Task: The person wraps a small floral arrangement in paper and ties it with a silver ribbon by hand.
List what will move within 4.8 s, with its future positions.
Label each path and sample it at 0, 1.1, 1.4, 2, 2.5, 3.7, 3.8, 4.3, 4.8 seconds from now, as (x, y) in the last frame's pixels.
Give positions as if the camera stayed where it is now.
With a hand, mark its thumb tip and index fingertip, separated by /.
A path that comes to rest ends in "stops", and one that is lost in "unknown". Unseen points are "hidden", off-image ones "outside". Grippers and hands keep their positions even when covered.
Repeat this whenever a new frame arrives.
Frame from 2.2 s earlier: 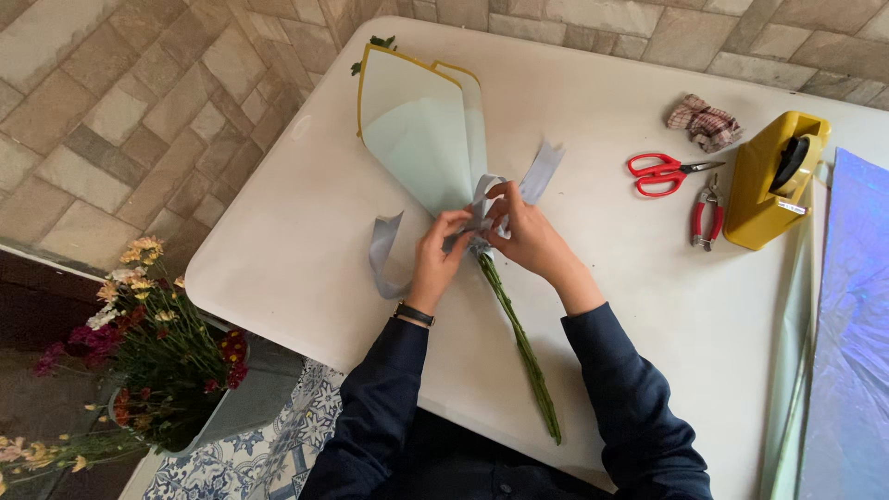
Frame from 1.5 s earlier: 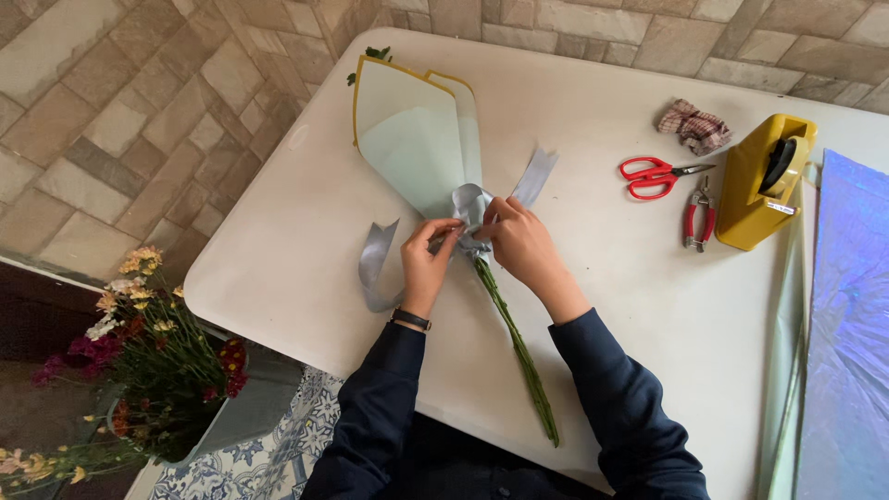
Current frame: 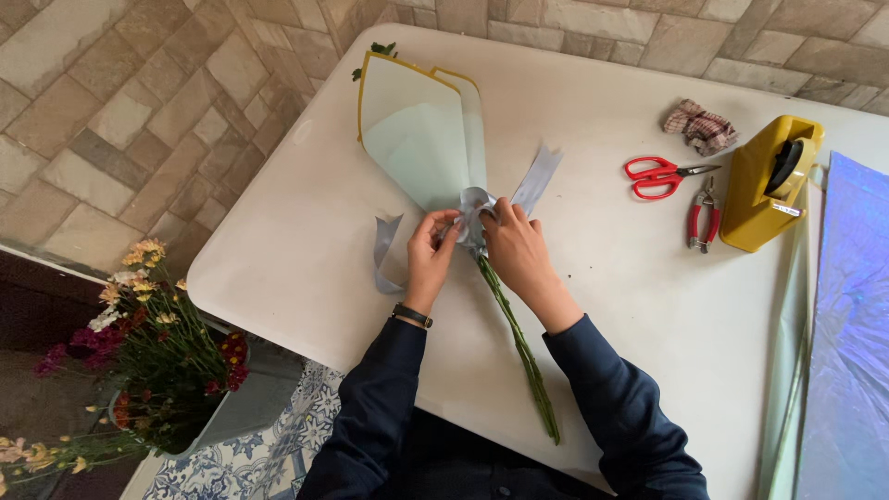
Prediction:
paper-wrapped flower bouquet: (440, 183) (445, 188) stops
silver satin ribbon: (472, 222) (476, 246) (474, 249) (476, 257) (478, 258) (476, 253) (475, 257) stops
left hand: (456, 228)/(457, 213) (424, 243)/(423, 242) (424, 244)/(422, 242) (428, 241)/(425, 238) (430, 235)/(426, 234) (514, 339)/(501, 305) (500, 331)/(485, 304) (460, 331)/(444, 290) (431, 275)/(426, 267)
right hand: (488, 239)/(484, 222) (521, 265)/(519, 260) (516, 276)/(515, 275) (526, 295)/(526, 307) (529, 302)/(527, 314) (517, 252)/(520, 251) (523, 255)/(525, 255) (529, 271)/(531, 270) (523, 282)/(524, 276)

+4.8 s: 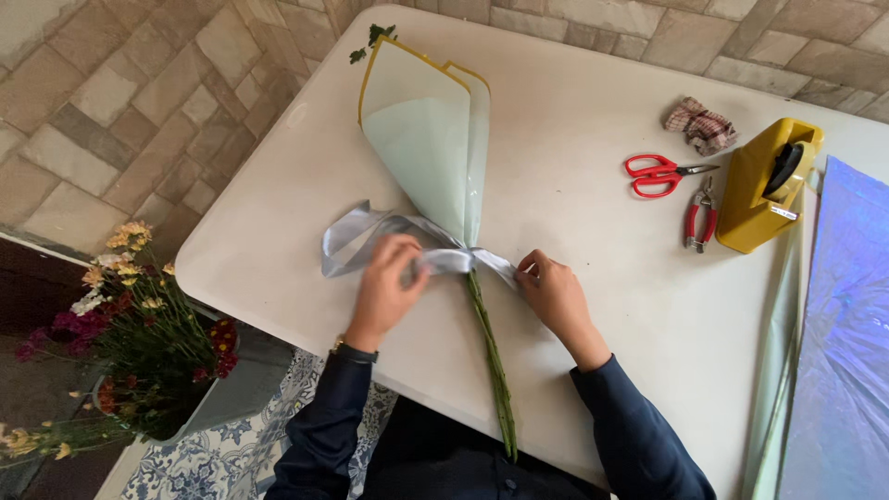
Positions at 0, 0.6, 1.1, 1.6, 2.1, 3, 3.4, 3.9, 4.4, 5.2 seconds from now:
silver satin ribbon: (468, 256) (470, 259) (464, 263) (447, 268) (470, 253) (485, 249) (493, 248) (492, 237) (492, 232) (490, 229)
left hand: (428, 269)/(424, 262) (466, 301)/(485, 288) (430, 283)/(434, 268) (394, 255)/(380, 217) (414, 237)/(409, 207) (478, 221)/(487, 205) (491, 259)/(496, 236) (487, 230)/(484, 226) (491, 234)/(492, 221) (492, 224)/(481, 207)
right hand: (521, 278)/(522, 272) (499, 313)/(502, 307) (517, 326)/(507, 331) (440, 249)/(446, 231) (492, 242)/(498, 243) (498, 275)/(499, 265) (523, 234)/(519, 229) (499, 276)/(501, 283) (484, 242)/(494, 236) (482, 242)/(488, 239)

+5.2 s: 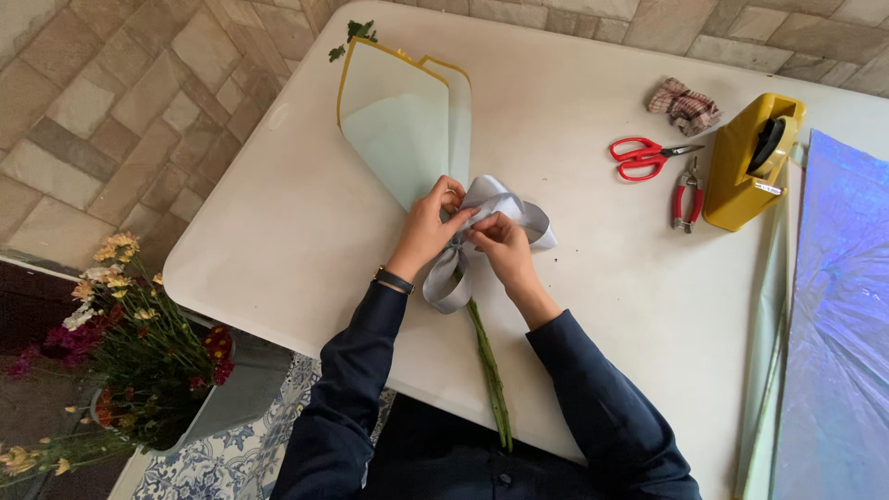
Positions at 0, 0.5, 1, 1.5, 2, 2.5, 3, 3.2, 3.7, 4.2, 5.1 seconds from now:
silver satin ribbon: (474, 219) (470, 221) (468, 222) (468, 221) (469, 224) (466, 222) (467, 221) (467, 219) (472, 220) (478, 225) (475, 245)
left hand: (475, 215)/(464, 198) (462, 207)/(486, 185) (451, 207)/(467, 198) (463, 215)/(463, 194) (465, 218)/(468, 200) (455, 211)/(462, 197) (458, 217)/(464, 201) (461, 215)/(457, 194) (459, 225)/(441, 164) (460, 234)/(448, 178) (478, 230)/(482, 212)
right hand: (467, 234)/(474, 231) (476, 229)/(485, 222) (476, 238)/(472, 234) (471, 237)/(477, 227) (478, 234)/(490, 230) (458, 236)/(471, 232) (472, 234)/(477, 234) (471, 237)/(467, 232) (486, 230)/(480, 217) (501, 245)/(499, 238) (477, 235)/(479, 220)

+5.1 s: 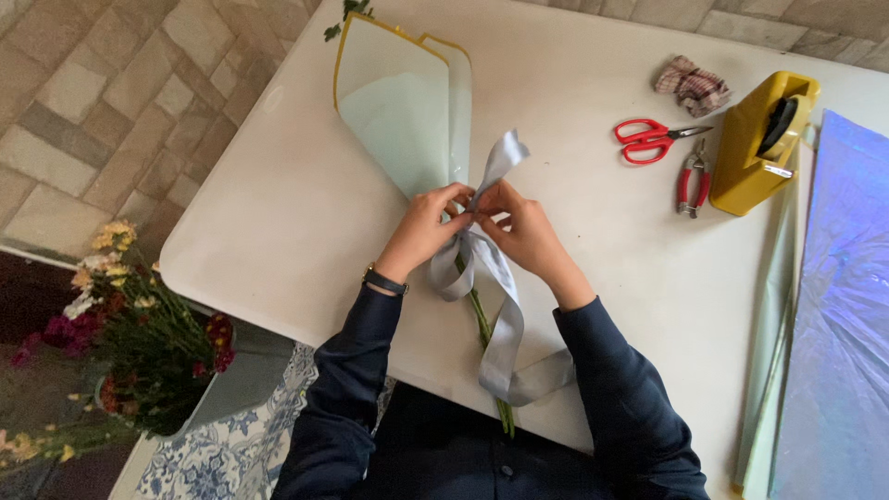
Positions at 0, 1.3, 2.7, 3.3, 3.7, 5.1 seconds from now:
left hand: (477, 217)/(481, 198) (467, 226)/(463, 205) (449, 216)/(458, 217) (437, 205)/(443, 214) (432, 219)/(430, 218) (415, 219)/(414, 222)
right hand: (476, 223)/(478, 207) (475, 216)/(474, 215) (468, 230)/(467, 222) (481, 240)/(482, 238) (491, 243)/(494, 245) (500, 247)/(498, 243)

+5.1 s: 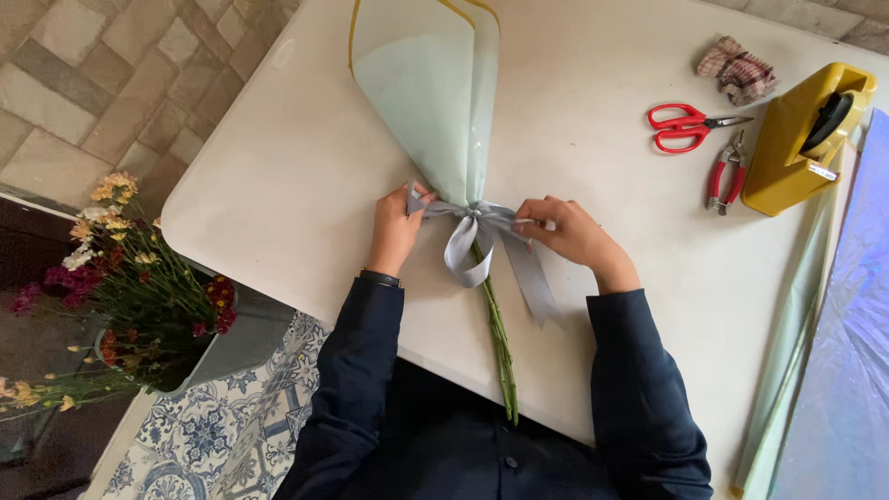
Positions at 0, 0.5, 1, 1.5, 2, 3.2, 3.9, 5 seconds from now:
silver satin ribbon: (474, 215) (477, 222) (474, 226) (475, 227) (473, 227) (475, 230) (498, 223) (496, 221)
left hand: (429, 195)/(428, 198) (427, 197)/(428, 198) (429, 194)/(428, 201) (426, 192)/(430, 199) (426, 190)/(427, 201) (425, 192)/(424, 201) (435, 193)/(401, 159) (450, 209)/(440, 196)
right hand: (518, 233)/(516, 228) (523, 244)/(527, 240) (510, 268)/(511, 253) (505, 275)/(512, 261) (494, 270)/(516, 267) (507, 298)/(520, 291) (578, 235)/(576, 236) (533, 239)/(534, 225)

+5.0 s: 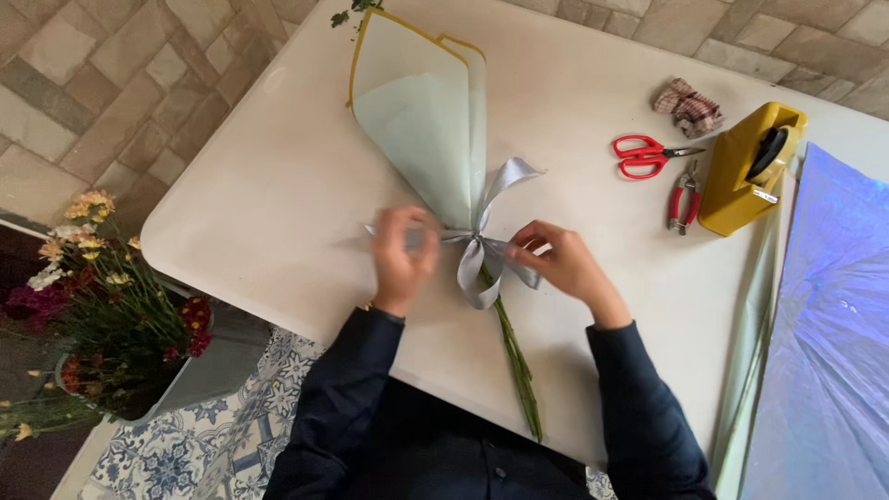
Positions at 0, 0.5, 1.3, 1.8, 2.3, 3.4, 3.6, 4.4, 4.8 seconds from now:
silver satin ribbon: (478, 240) (502, 249) (495, 249) (492, 254) (488, 260) (476, 247) (474, 245) (477, 228) (479, 234)
left hand: (436, 228)/(426, 216) (481, 269)/(506, 244) (484, 244)/(497, 242) (481, 248)/(492, 249) (482, 256)/(492, 257) (421, 251)/(414, 250) (417, 245)/(412, 242) (462, 280)/(474, 241) (459, 258)/(475, 237)
right hand: (513, 257)/(513, 244) (529, 255)/(525, 262) (516, 273)/(517, 261) (518, 276)/(518, 267) (511, 284)/(517, 271) (521, 258)/(541, 252) (520, 259)/(539, 251) (489, 242)/(480, 232) (493, 238)/(489, 234)

